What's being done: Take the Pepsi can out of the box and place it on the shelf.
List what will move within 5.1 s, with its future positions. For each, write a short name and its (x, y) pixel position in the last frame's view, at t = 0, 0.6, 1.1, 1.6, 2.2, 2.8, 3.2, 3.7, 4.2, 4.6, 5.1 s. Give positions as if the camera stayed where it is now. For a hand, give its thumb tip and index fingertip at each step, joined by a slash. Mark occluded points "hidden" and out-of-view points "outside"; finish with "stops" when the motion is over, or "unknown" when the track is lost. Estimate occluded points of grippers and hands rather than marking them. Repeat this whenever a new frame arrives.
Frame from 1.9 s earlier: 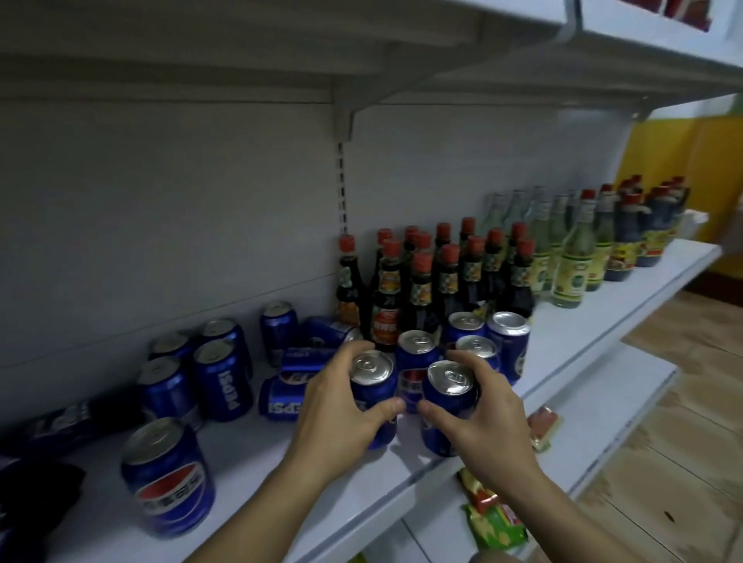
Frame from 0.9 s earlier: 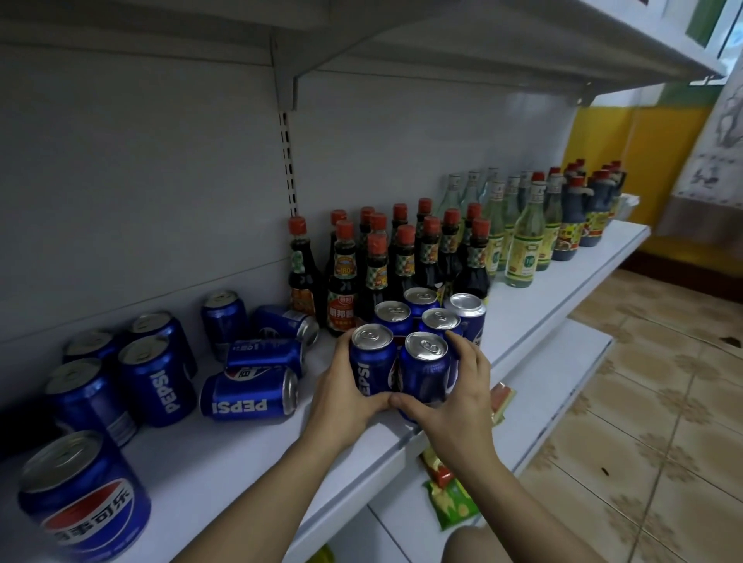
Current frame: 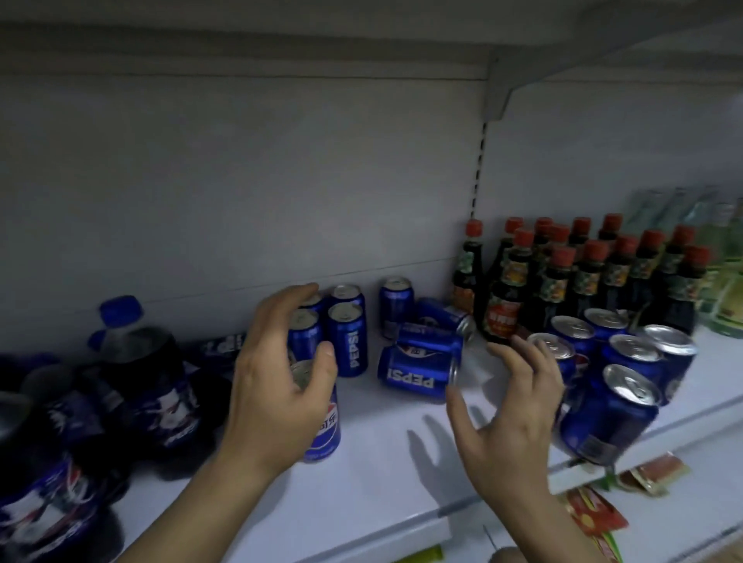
blue Pepsi can: (609, 414) (609, 414) (609, 414) (601, 398) (567, 387) stops
blue Pepsi can: (316, 412) (357, 410) (517, 409) (526, 401) (530, 385) (495, 374) stops
blue Pepsi can: (302, 334) (302, 334) (302, 334) (302, 334) (302, 334) (302, 334) (304, 345) (267, 353) (254, 353) (239, 352) (239, 359)
blue Pepsi can: (346, 339) (346, 339) (346, 339) (346, 339) (346, 339) (346, 339) (346, 337) (322, 351) (297, 349) (284, 342) (282, 344)
left hand: (327, 344)/(313, 292) (384, 413)/(361, 364) (539, 421)/(523, 366) (547, 442)/(516, 349) (551, 426)/(491, 333) (310, 357)/(299, 324) (330, 367)/(287, 319) (282, 371)/(240, 324) (269, 377)/(231, 330) (287, 371)/(248, 329) (317, 370)/(306, 327)
right hand: (449, 383)/(485, 345) (472, 413)/(507, 381) (547, 431)/(595, 399) (571, 415)/(629, 381) (559, 425)/(607, 394) (365, 379)/(372, 354) (341, 345)/(355, 305) (310, 361)/(317, 323) (289, 378)/(307, 320) (278, 363)/(299, 316) (349, 300)/(355, 280)

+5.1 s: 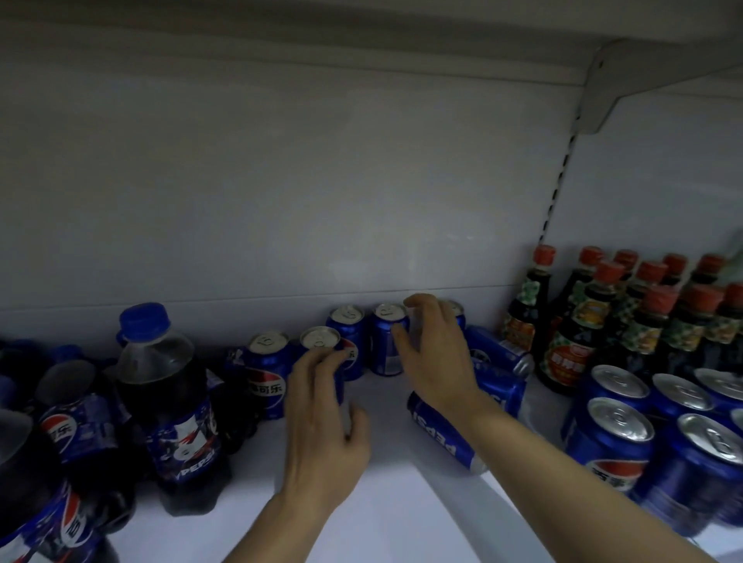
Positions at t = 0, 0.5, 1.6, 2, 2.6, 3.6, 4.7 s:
blue Pepsi can: (453, 317) (437, 336) (407, 339) (435, 316) (436, 332) stops
blue Pepsi can: (499, 352) (499, 352) (499, 352) (499, 352) (499, 352) hidden (484, 319)
left hand: (355, 404)/(348, 353) (413, 377)/(416, 350) (421, 384)/(388, 334) (434, 388)/(423, 359) (438, 388)/(442, 375) (425, 389)/(426, 393) (423, 376)/(426, 362)
right hand: (396, 325)/(406, 303) (418, 325)/(447, 307) (408, 318)/(413, 297) (438, 318)/(425, 283) (442, 340)/(430, 297) (460, 387)/(466, 345) (491, 280)/(508, 292)

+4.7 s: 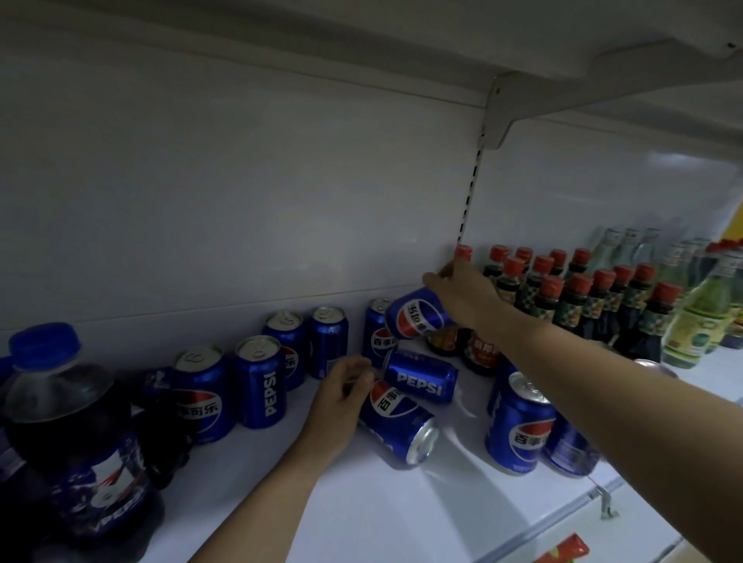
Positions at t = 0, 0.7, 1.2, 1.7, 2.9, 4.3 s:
blue Pepsi can: (396, 421) (402, 411) (383, 383) (361, 393) (394, 374) (350, 389)
blue Pepsi can: (420, 376) (420, 376) (420, 376) (420, 376) (420, 376) (434, 333)
blue Pepsi can: (419, 313) (331, 355) (320, 366) (322, 372) (313, 409) (301, 412)
left hand: (366, 374)/(368, 360) (325, 341)/(304, 316) (304, 336)/(314, 322) (300, 325)/(315, 319) (306, 419)/(331, 369) (452, 376)/(427, 315)
right hand: (422, 278)/(437, 287) (375, 359)/(371, 347) (365, 377)/(387, 346) (370, 311)/(364, 305) (377, 362)/(385, 332) (432, 310)/(463, 289)

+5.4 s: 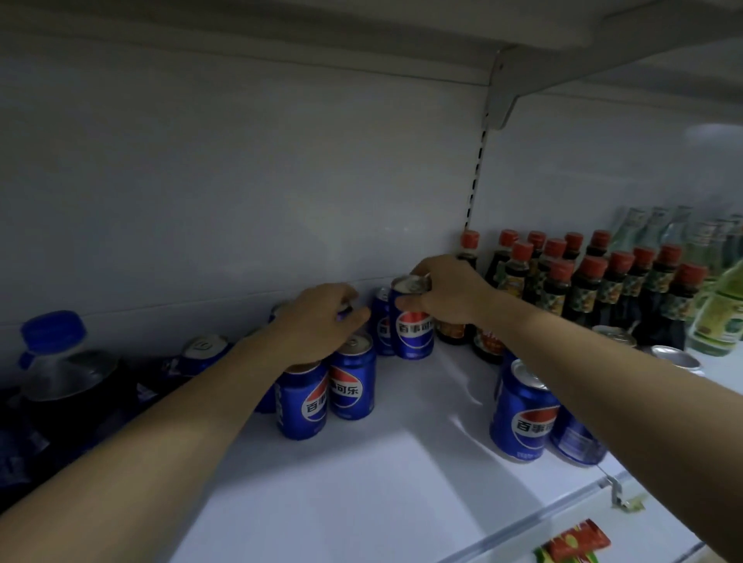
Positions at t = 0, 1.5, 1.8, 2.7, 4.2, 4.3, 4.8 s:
blue Pepsi can: (352, 376) (352, 376) (352, 376) (372, 387) (426, 383) stops
blue Pepsi can: (412, 317) (406, 345) stops
left hand: (369, 317)/(360, 305) (355, 335)/(350, 345) (360, 332)/(349, 346) (338, 385)/(358, 345) (393, 397)/(407, 362) (358, 349)/(381, 325) (309, 318)/(307, 313)
right hand: (397, 304)/(410, 288) (372, 298)/(407, 301) (389, 333)/(423, 320) (363, 393)/(362, 335) (408, 380)/(437, 321) (404, 353)/(417, 305) (324, 318)/(344, 311)

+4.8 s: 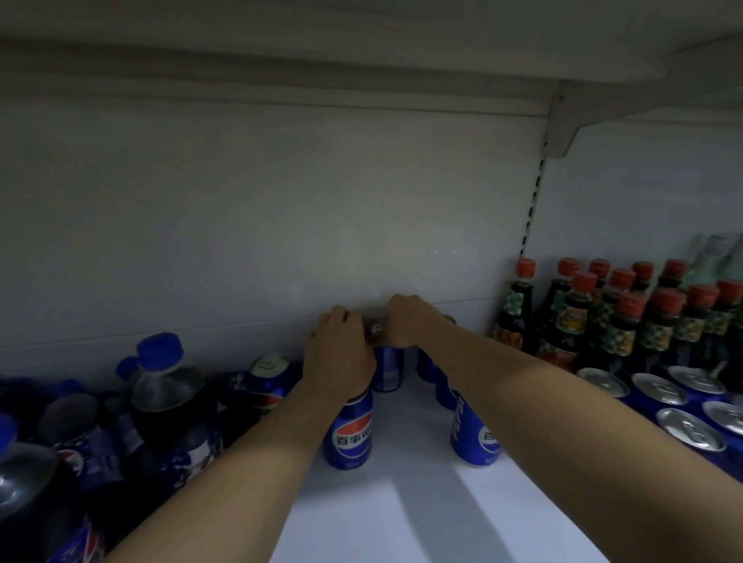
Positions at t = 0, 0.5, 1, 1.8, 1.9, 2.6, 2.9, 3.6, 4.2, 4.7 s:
blue Pepsi can: hidden hidden hidden (395, 356) (409, 369) (420, 379) (423, 370) stops
blue Pepsi can: (387, 358) (384, 359) (398, 355) (400, 350) stops
blue Pepsi can: (476, 426) (476, 426) (476, 426) (476, 426) (476, 426) (481, 421) (483, 415) (497, 400) (495, 399) (488, 401)
blue Pepsi can: (348, 426) (348, 426) (348, 426) (348, 426) (348, 426) (348, 426) (348, 426) (418, 408) (464, 412) (446, 408)
left hand: (363, 343)/(361, 337) (354, 342)/(356, 342) (353, 347)/(345, 323) (342, 339)/(341, 308) (347, 333)/(355, 307) (418, 372)/(424, 343) (420, 376)/(416, 339) (415, 404)/(417, 378) (475, 412)/(456, 349) (469, 445)/(440, 380)
right hand: (375, 342)/(396, 337) (385, 357)/(372, 329) (396, 356)/(388, 317) (406, 369)/(380, 325) (419, 379)/(388, 337) (464, 383)/(463, 349) (477, 419)/(472, 371) (477, 373)/(484, 338) (493, 398)/(490, 351) (483, 403)/(485, 369)

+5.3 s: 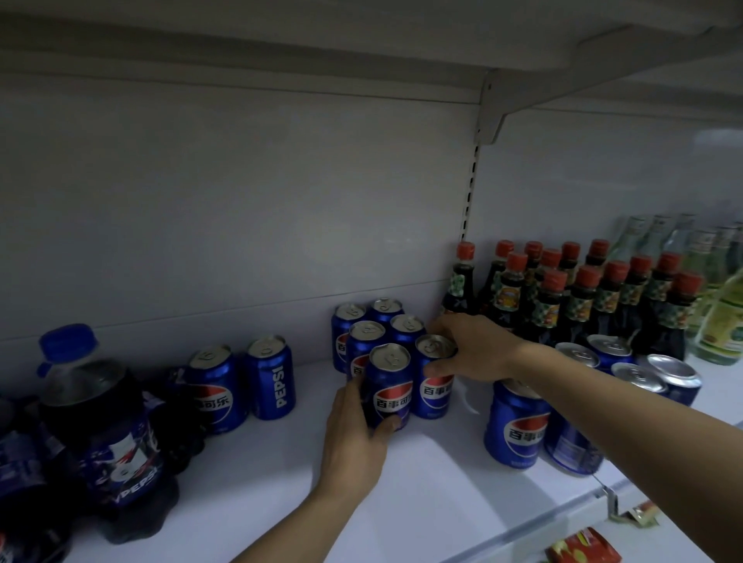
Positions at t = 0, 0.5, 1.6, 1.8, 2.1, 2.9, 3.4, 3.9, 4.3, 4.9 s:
blue Pepsi can: (576, 439) (576, 439) (590, 425) (583, 426) (522, 446) (334, 443) (338, 436) (332, 437) (314, 351) (311, 346)
blue Pepsi can: (518, 421) (518, 421) (522, 420) (510, 429) (436, 442) (278, 441) (270, 434) (274, 430) (275, 425) (275, 424)
left hand: (394, 421)/(370, 374) (400, 423)/(370, 381) (561, 423)/(538, 361) (545, 433)/(535, 373) (450, 444)/(450, 389) (286, 462)/(252, 390) (283, 474)/(252, 392) (292, 469)/(249, 390) (294, 458)/(244, 385) (296, 460)/(247, 385)
right hand: (425, 368)/(426, 337) (421, 367)/(431, 338) (568, 406)/(568, 345) (571, 426)/(568, 356) (509, 446)/(499, 374) (311, 461)/(343, 386) (315, 458)/(347, 383) (315, 446)/(301, 373) (311, 363)/(303, 319) (318, 351)/(308, 317)

